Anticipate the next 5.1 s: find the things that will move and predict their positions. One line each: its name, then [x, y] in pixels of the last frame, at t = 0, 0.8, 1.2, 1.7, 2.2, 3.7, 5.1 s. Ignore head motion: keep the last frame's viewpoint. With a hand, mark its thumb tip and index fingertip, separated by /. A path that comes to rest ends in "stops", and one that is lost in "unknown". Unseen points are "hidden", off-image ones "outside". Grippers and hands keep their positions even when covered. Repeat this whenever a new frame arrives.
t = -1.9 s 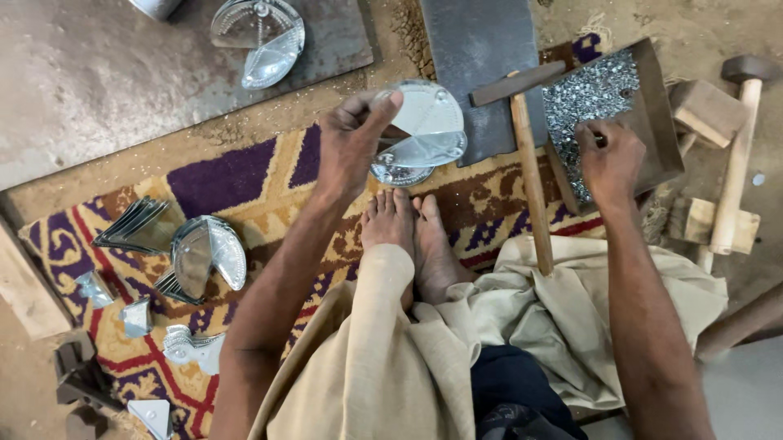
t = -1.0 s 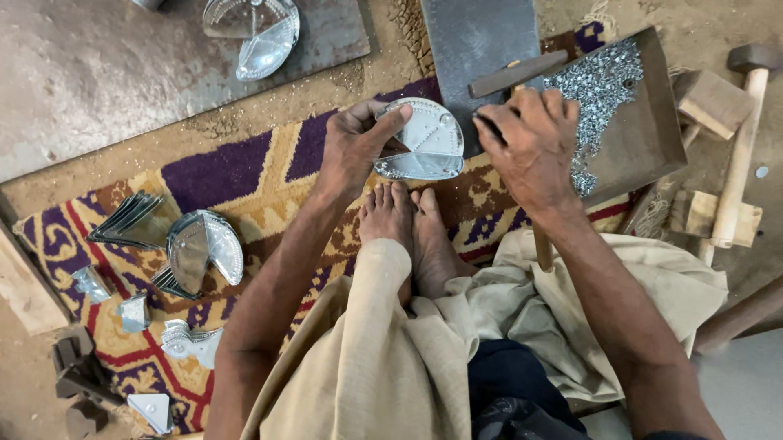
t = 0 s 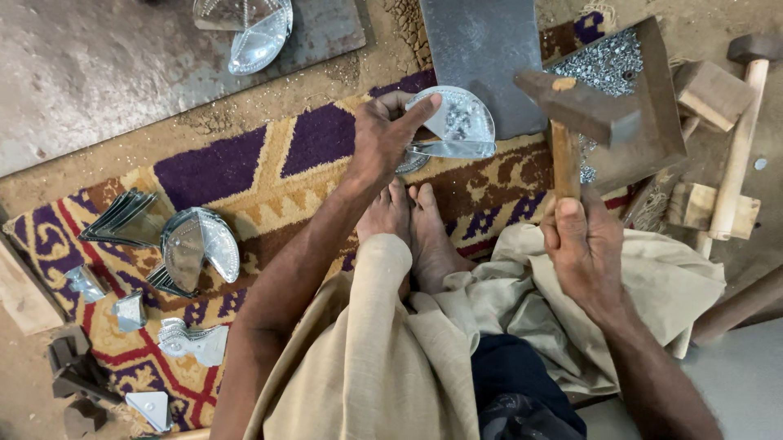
wooden-handled cross-peen hammer: [566, 159] [540, 137] [540, 153] [508, 119] [510, 127] stops
shiny sheet-metal corner piece: [453, 125] [454, 118] [453, 117] [341, 67] [239, 25] stops
shiny sheet-metal corner piece: [412, 160] [412, 160] [412, 160] [412, 160] [412, 160] [412, 160] [375, 146]
left hand: [432, 101]/[431, 111] [434, 95]/[434, 104] [436, 92]/[432, 105] [310, 42]/[315, 49] [277, 26]/outside [392, 170]/[380, 133] [382, 167]/[343, 129]
right hand: [567, 199]/[552, 215] [516, 180]/[529, 189] [536, 194]/[534, 191] [525, 141]/[510, 169] [576, 148]/[580, 145] [483, 117]/[529, 60] [536, 159]/[571, 142]

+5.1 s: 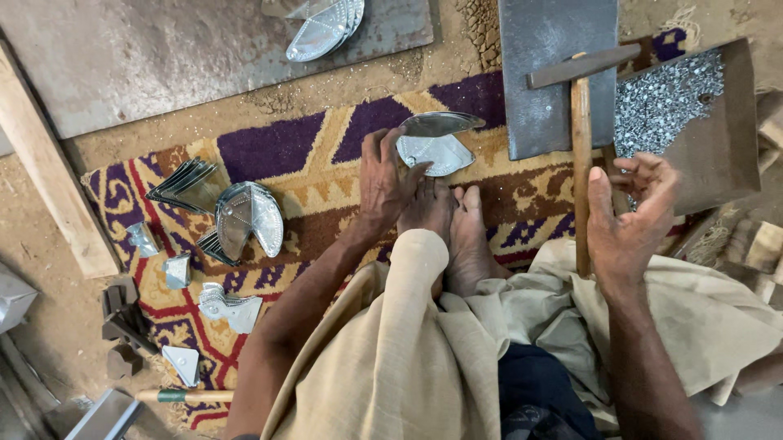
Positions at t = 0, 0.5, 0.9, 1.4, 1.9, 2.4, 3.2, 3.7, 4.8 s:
wooden-handled cross-peen hammer: [581, 144] [581, 144] [586, 141] [621, 163] [647, 180] [607, 159] [584, 142] stops
shiny sheet-metal corner piece: [437, 143] [439, 141] [468, 139] [520, 114] [520, 118] [517, 112] [511, 96] [458, 93] [467, 95]
left hand: [431, 165]/[400, 124] [416, 152]/[407, 144] [435, 121]/[435, 119] [488, 105]/[483, 117] [495, 101]/[487, 114] [494, 99]/[486, 109] [473, 104]/[468, 89] [439, 85]/[434, 70] [457, 91]/[453, 81]
right hand: [596, 175]/[636, 162] [598, 174]/[635, 162] [557, 179]/[577, 170] [607, 200]/[600, 192] [629, 227]/[607, 242] [583, 202]/[589, 219] [585, 179]/[562, 208] [630, 133]/[636, 130] [644, 129]/[703, 95]

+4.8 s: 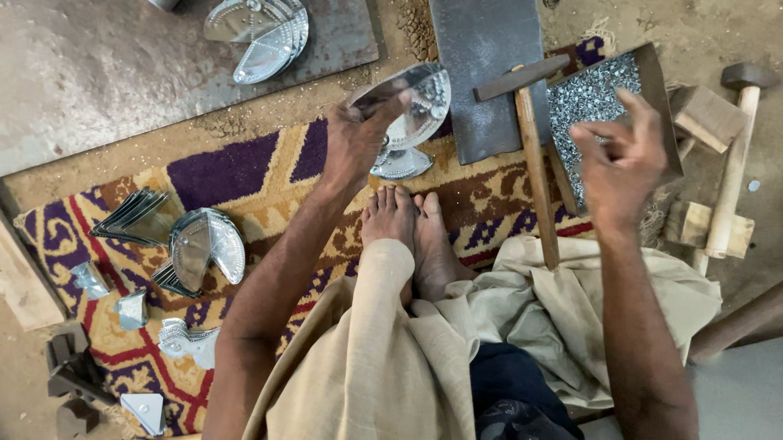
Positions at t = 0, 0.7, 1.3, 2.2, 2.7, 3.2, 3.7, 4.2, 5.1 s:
wooden-handled cross-peen hammer: [532, 149] [537, 141] [550, 164] [639, 169] [531, 148] [531, 146] [531, 146] [531, 146] [567, 180]
shiny sheet-metal corner piece: [407, 108] [439, 108] [445, 106] [449, 104] [436, 98] [414, 124] [430, 135] [426, 149] [458, 138]
left hand: [403, 105]/[399, 96] [437, 100]/[435, 89] [444, 100]/[439, 95] [447, 98]/[442, 88] [431, 97]/[422, 81] [392, 99]/[392, 106] [410, 110]/[408, 118] [411, 123]/[407, 134] [442, 113]/[438, 125]
right hand: [576, 130]/[621, 96] [528, 176]/[545, 176] [557, 210]/[539, 228] [598, 224]/[570, 222] [532, 175]/[515, 207] [576, 145]/[574, 142] [585, 145]/[594, 142] [477, 158]/[515, 113] [565, 214]/[549, 226]

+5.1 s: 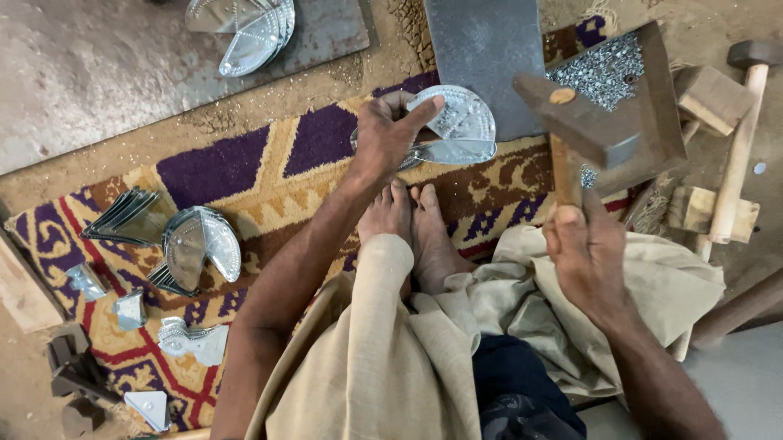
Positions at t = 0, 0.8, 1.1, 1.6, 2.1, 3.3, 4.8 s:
wooden-handled cross-peen hammer: [566, 169] [536, 158] [555, 136] [549, 156] [534, 113] [538, 127] [560, 150]
shiny sheet-metal corner piece: [454, 126] [454, 122] [455, 119] [456, 115] [381, 88] [242, 19] [242, 19]
shiny sheet-metal corner piece: [402, 152] [402, 152] [402, 152] [402, 152] [402, 152] [384, 132] [449, 112]
left hand: [436, 101]/[432, 113] [439, 100]/[435, 110] [435, 102]/[433, 113] [438, 93]/[434, 102] [356, 65]/[358, 68] [362, 138]/[354, 133] [432, 102]/[426, 116]
right hand: [564, 203]/[549, 215] [545, 184]/[535, 177] [544, 169]/[561, 166] [545, 187]/[546, 183] [531, 141]/[519, 174] [593, 165]/[602, 166] [560, 187]/[545, 213]

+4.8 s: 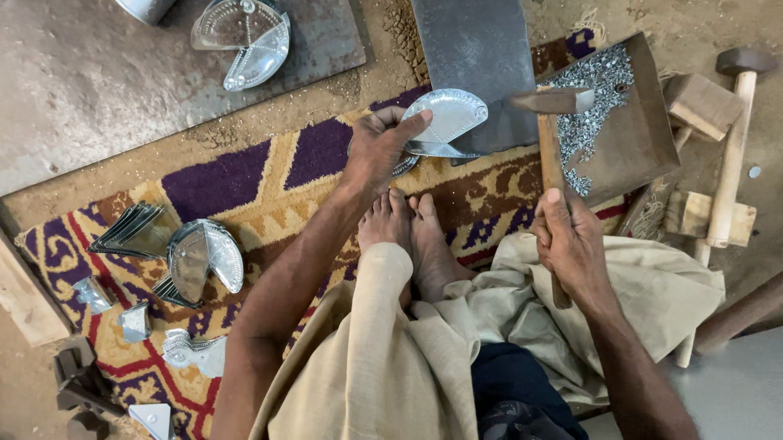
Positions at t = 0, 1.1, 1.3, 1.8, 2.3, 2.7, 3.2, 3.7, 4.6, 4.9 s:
wooden-handled cross-peen hammer: [551, 159] [615, 185] [515, 174] [523, 132] [523, 132] [523, 132] [513, 140] [529, 171] [508, 167] [515, 174]
shiny sheet-metal corner piece: [444, 123] [437, 118] [438, 117] [369, 112] [382, 111] [398, 117] [428, 114] [432, 107] [442, 107] [441, 100]
left hand: [428, 114]/[422, 128] [418, 109]/[415, 122] [419, 110]/[413, 120] [364, 98]/[365, 94] [383, 107]/[371, 95] [393, 110]/[390, 101] [422, 107]/[416, 99] [430, 105]/[425, 92] [437, 100]/[428, 101] [436, 89]/[431, 82]
right hand: [554, 194]/[540, 220] [547, 206]/[551, 205] [527, 203]/[523, 215] [563, 92]/[576, 85] [578, 123]/[587, 116] [493, 122]/[497, 116] [507, 174]/[525, 167] [537, 191]/[530, 218] [524, 196]/[517, 210] [516, 204]/[521, 213]

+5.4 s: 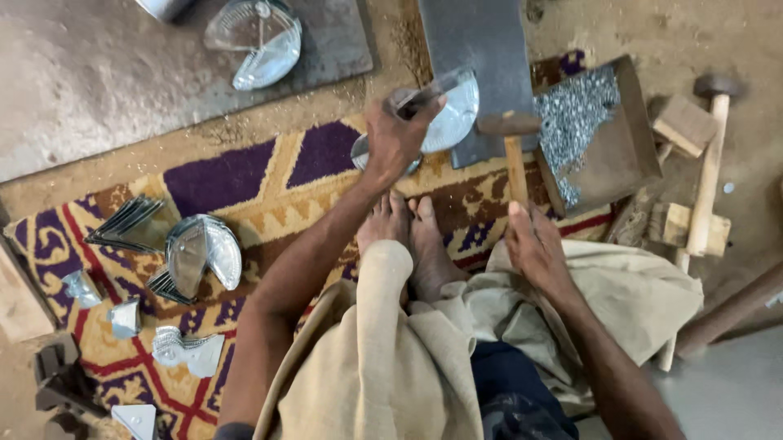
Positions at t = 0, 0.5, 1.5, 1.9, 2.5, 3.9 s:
wooden-handled cross-peen hammer: [516, 174] [533, 136] [533, 136] [519, 153] [547, 172] [506, 144]
shiny sheet-metal corner piece: [443, 111] [414, 127] [419, 146] [434, 148] [449, 140] [409, 113]
left hand: [441, 99]/[431, 96] [387, 107]/[391, 115] [403, 126]/[402, 131] [416, 129]/[414, 136] [434, 122]/[431, 132] [393, 94]/[388, 104]
right hand: [516, 199]/[505, 213] [555, 141]/[566, 136] [468, 137]/[473, 130] [506, 180]/[533, 168] [555, 213]/[539, 240] [510, 166]/[504, 192]

